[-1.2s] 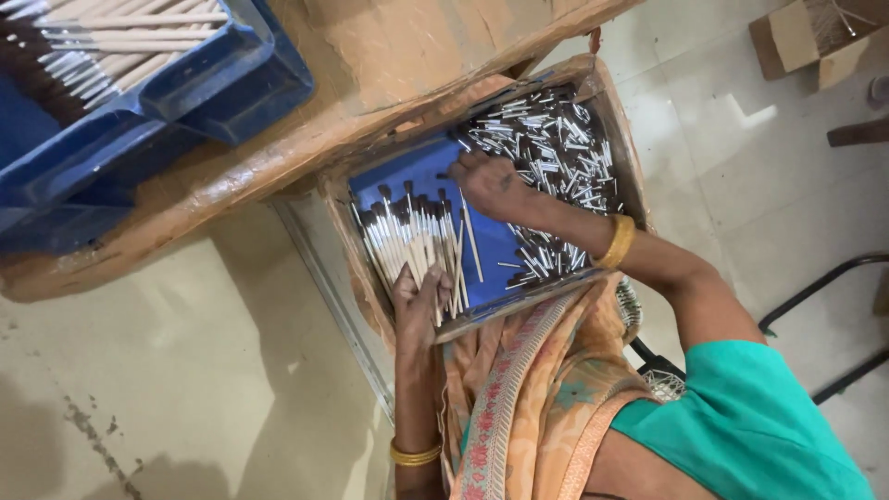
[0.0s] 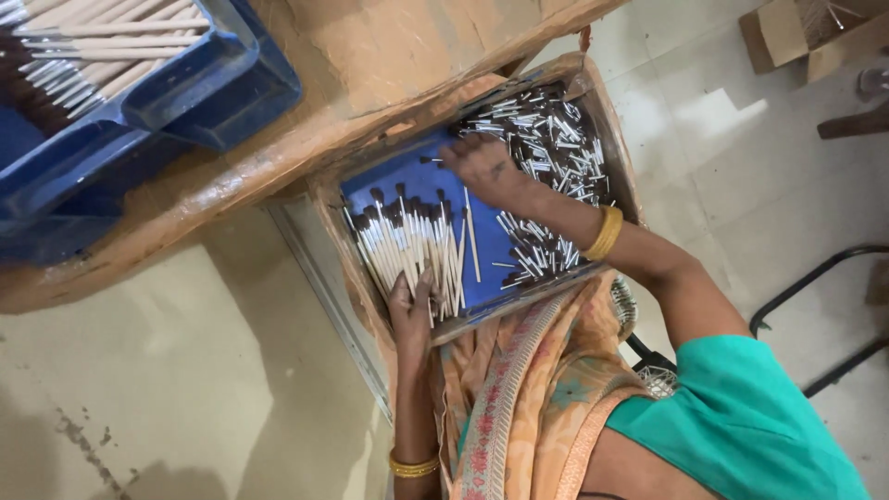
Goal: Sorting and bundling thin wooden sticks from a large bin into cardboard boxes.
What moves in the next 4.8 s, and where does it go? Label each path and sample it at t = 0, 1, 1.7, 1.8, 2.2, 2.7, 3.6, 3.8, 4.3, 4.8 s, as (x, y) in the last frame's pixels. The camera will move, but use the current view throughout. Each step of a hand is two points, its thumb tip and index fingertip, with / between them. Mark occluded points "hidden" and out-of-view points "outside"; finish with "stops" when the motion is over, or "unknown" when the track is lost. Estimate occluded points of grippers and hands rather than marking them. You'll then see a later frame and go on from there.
bunch of wooden brush handles: (414, 278) (423, 265) (421, 264) (421, 263) (423, 270) (417, 264) (414, 268) (433, 265) (412, 262) (419, 270)
brush head with metal ferrule: (433, 160) (433, 160) (433, 160) (433, 160) (433, 160) (433, 160) (433, 160) (433, 160) (440, 199) (461, 214)
thin wooden brush handle: hidden hidden hidden hidden hidden hidden hidden hidden (431, 256) (455, 259)
left hand: (429, 276)/(429, 267) (443, 262)/(447, 253) (448, 265)/(449, 254) (452, 265)/(453, 254) (434, 276)/(425, 260) (434, 263)/(439, 247) (449, 255)/(451, 241) (436, 267)/(428, 246) (429, 262)/(429, 249) (443, 266)/(448, 259)
right hand: (470, 166)/(458, 153) (465, 195)/(459, 204) (462, 207)/(459, 215) (462, 212)/(461, 220) (464, 191)/(468, 192) (452, 200)/(448, 199) (451, 211)/(453, 211) (445, 207)/(447, 203) (439, 191)/(439, 189) (461, 220)/(461, 219)

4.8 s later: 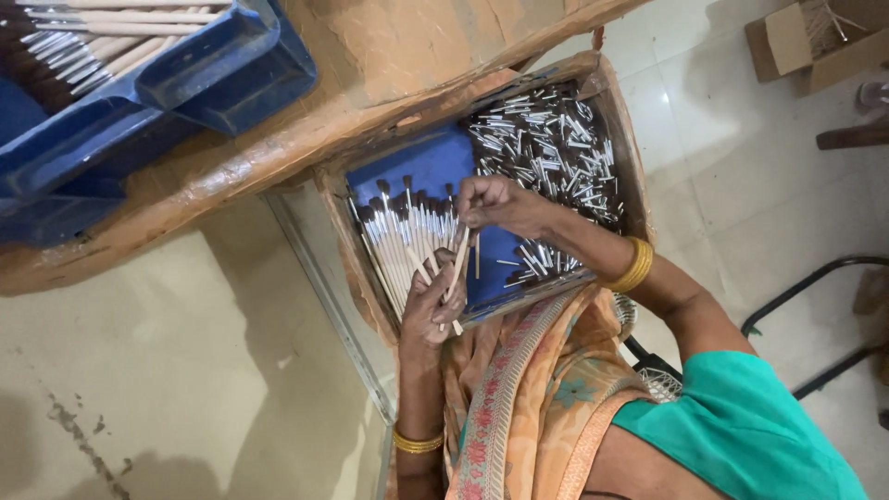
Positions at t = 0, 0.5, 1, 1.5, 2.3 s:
thin wooden brush handle: hidden hidden hidden (455, 245) (472, 270)
left hand: (447, 265)/(453, 258) (431, 258)/(433, 239) (441, 264)/(442, 249) (445, 255)/(453, 243) (430, 259)/(430, 244)
right hand: (466, 219)/(467, 217) (482, 186)/(482, 187) (477, 149)/(480, 137) (468, 194)/(464, 199) (444, 166)/(443, 151)

